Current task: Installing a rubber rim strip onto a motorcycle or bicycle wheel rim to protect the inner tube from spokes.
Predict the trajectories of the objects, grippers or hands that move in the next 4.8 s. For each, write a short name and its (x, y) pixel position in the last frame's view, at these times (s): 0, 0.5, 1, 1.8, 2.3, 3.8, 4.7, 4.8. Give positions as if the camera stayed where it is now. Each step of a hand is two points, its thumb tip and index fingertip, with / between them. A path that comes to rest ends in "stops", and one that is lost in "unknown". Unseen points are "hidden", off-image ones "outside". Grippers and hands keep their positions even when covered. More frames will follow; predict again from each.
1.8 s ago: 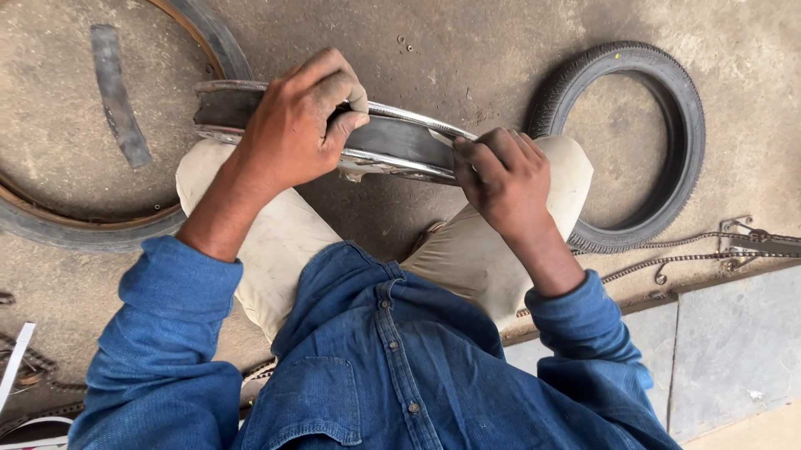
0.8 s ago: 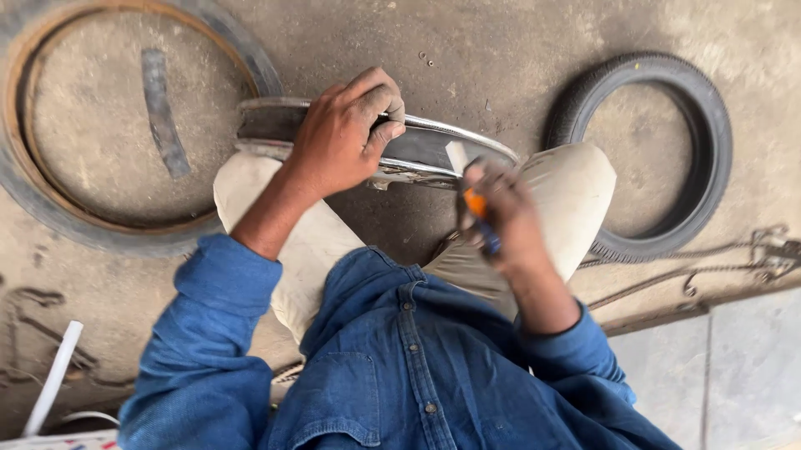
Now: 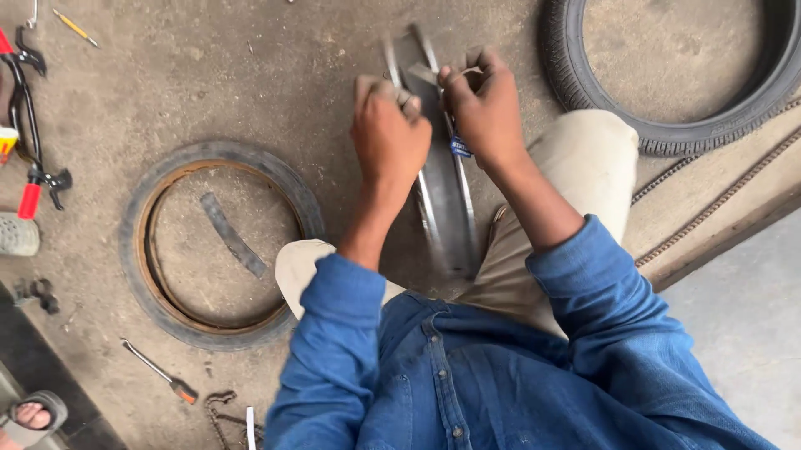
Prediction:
spoked chrome wheel with rubber rim strip: (436, 156) (414, 160) (406, 168) (423, 176) (385, 163) (323, 227) stops
orange and blue utility knife: (448, 106) (428, 118) (434, 107) (432, 128) (420, 133) (371, 209) (370, 223) (368, 223)
left hand: (408, 106)/(403, 107) (362, 80)/(363, 58) (361, 95)/(377, 76) (361, 131)/(378, 114) (377, 164)/(377, 155) (350, 230)/(348, 232) (352, 248)/(338, 241) (350, 249)/(337, 242)
right hand: (444, 68)/(452, 71) (423, 98)/(428, 92) (417, 72)/(423, 37) (406, 155)/(407, 127) (417, 173)/(423, 165) (376, 237)/(357, 219) stops

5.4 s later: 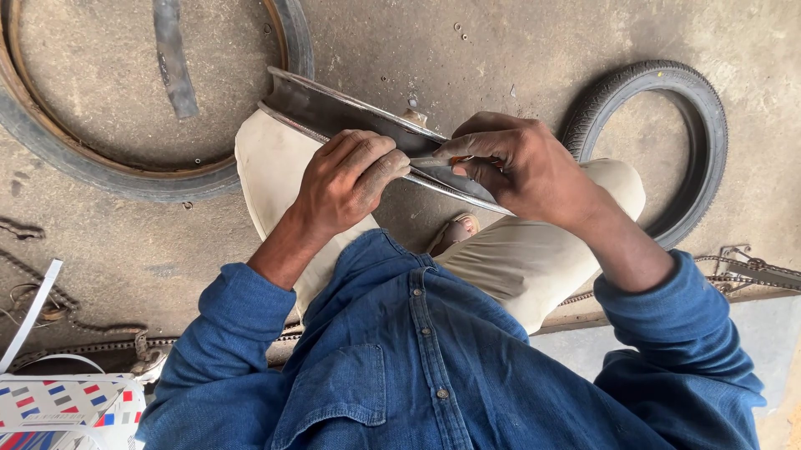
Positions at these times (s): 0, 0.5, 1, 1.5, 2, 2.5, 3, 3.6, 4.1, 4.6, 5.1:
spoked chrome wheel with rubber rim strip: (390, 135) (394, 137) (395, 135) (399, 136) (409, 134) (429, 136) (427, 136) (415, 144) (419, 140) (419, 139) (425, 135)
orange and blue utility knife: (456, 160) (457, 165) (446, 163) (451, 166) (458, 168) (459, 154) (457, 147) (435, 155) (445, 159) (448, 162) (466, 156)
left hand: (409, 170)/(403, 160) (403, 167)/(397, 157) (402, 164)/(397, 156) (398, 160)/(394, 151) (398, 156)/(393, 150) (400, 151)/(402, 147) (409, 147)/(406, 148) (409, 153)/(406, 149) (404, 147)/(398, 151) (403, 142)/(396, 140) (395, 134)/(386, 135)
right hand: (459, 170)/(444, 156) (464, 171)/(442, 155) (456, 170)/(427, 151) (476, 179)/(433, 156) (486, 183)/(442, 158) (481, 167)/(448, 145) (480, 151)/(452, 140) (444, 156)/(433, 149) (454, 157)/(436, 151) (458, 164)/(442, 154) (473, 161)/(461, 152)

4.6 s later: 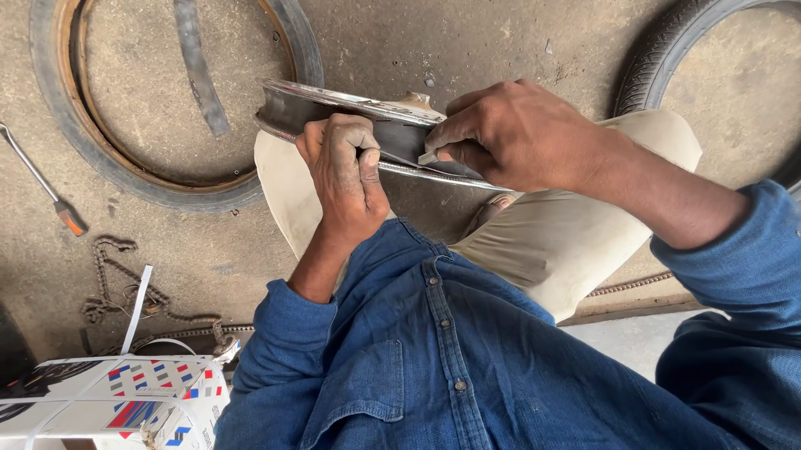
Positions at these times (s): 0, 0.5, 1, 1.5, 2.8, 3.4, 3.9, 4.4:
spoked chrome wheel with rubber rim strip: (400, 138) (404, 133) (409, 137) (416, 137) (417, 133) (411, 135) stops
orange and blue utility knife: (441, 155) (455, 147) (479, 147) (442, 164) (440, 177) (455, 184) (460, 177) (436, 179)
left hand: (376, 146)/(377, 142) (367, 139)/(365, 139) (392, 178)/(394, 149) (389, 178)/(383, 173) (393, 164)/(390, 169) (394, 171)/(385, 173) (385, 184)/(385, 179) (386, 184)/(385, 178)
right hand: (450, 157)/(434, 147) (462, 153)/(451, 143) (463, 162)/(458, 150) (447, 171)/(456, 160) (449, 184)/(440, 167) (470, 195)/(446, 174) (455, 175)/(442, 165) (439, 185)/(433, 173)

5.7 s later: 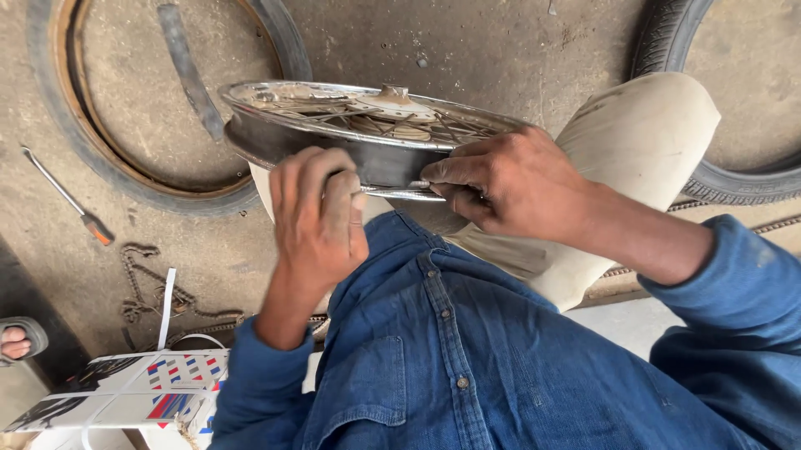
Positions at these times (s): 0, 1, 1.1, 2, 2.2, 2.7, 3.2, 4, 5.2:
orange and blue utility knife: (448, 188) (429, 193) (429, 194) (461, 185) (452, 196) (488, 199) (461, 194) (480, 202) (454, 196)
left hand: (357, 184)/(350, 173) (379, 194)/(374, 195) (377, 188)/(370, 193) (395, 212)/(373, 223) (394, 211)/(372, 222) (389, 223)/(358, 229) (394, 228)/(358, 235) (389, 228)/(355, 238) (394, 215)/(388, 223)
right hand: (458, 194)/(430, 175) (438, 194)/(422, 181) (441, 200)/(424, 182) (446, 202)/(448, 182) (461, 206)/(460, 195) (480, 209)/(476, 200) (450, 210)/(446, 194) (465, 216)/(463, 203) (440, 206)/(432, 189)

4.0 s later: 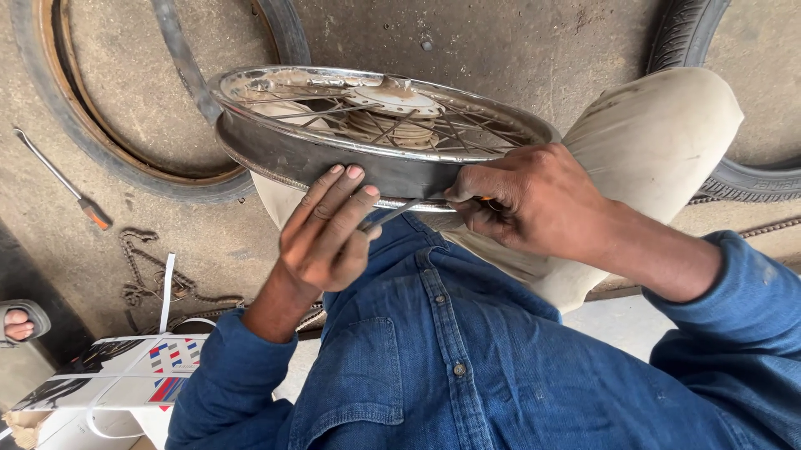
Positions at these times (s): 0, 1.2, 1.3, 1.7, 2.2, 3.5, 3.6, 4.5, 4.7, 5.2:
spoked chrome wheel with rubber rim strip: (383, 135) (381, 132) (381, 132) (382, 129) (383, 128) (380, 128) (378, 129) (367, 130) (364, 129) (360, 130)
orange and blue utility knife: (483, 199) (456, 193) (455, 193) (462, 195) (460, 198) (470, 192) (469, 194) (466, 203) (467, 200) (485, 191)
left hand: (388, 225)/(352, 236) (393, 213)/(386, 221) (392, 212)/(387, 218) (388, 219)/(387, 228) (395, 223)/(391, 232) (411, 221)/(412, 210) (408, 220)/(415, 209) (410, 221)/(412, 216) (413, 221)/(413, 217) (411, 230)/(412, 231)
right hand: (467, 214)/(465, 200) (441, 204)/(433, 186) (443, 207)/(432, 185) (455, 207)/(442, 189) (454, 206)/(437, 187) (458, 206)/(441, 185) (456, 206)/(439, 183) (463, 209)/(444, 192) stops

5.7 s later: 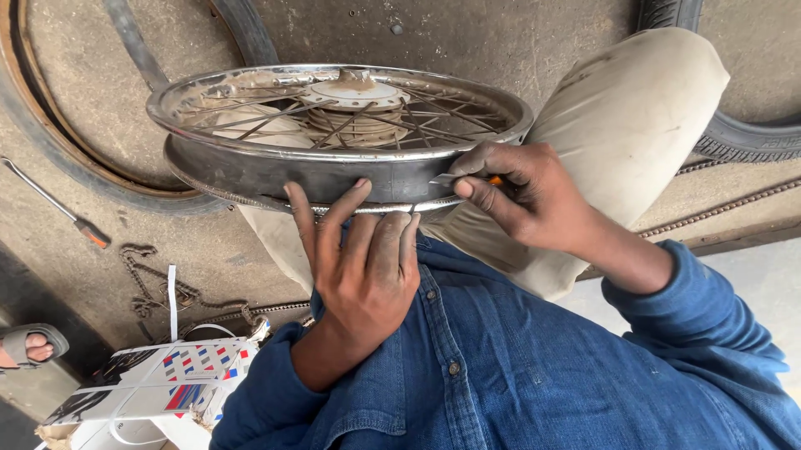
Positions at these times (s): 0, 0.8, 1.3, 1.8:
spoked chrome wheel with rubber rim strip: (340, 135) (432, 147) (394, 141) (439, 138)
orange and blue utility knife: (488, 180) (581, 98) (575, 88) (567, 73)
left hand: (422, 216)/(400, 219) (364, 215)/(347, 222) (322, 34)/(303, 69) (449, 90)/(410, 19)
right hand: (459, 189)/(458, 184) (587, 99)/(585, 108) unknown

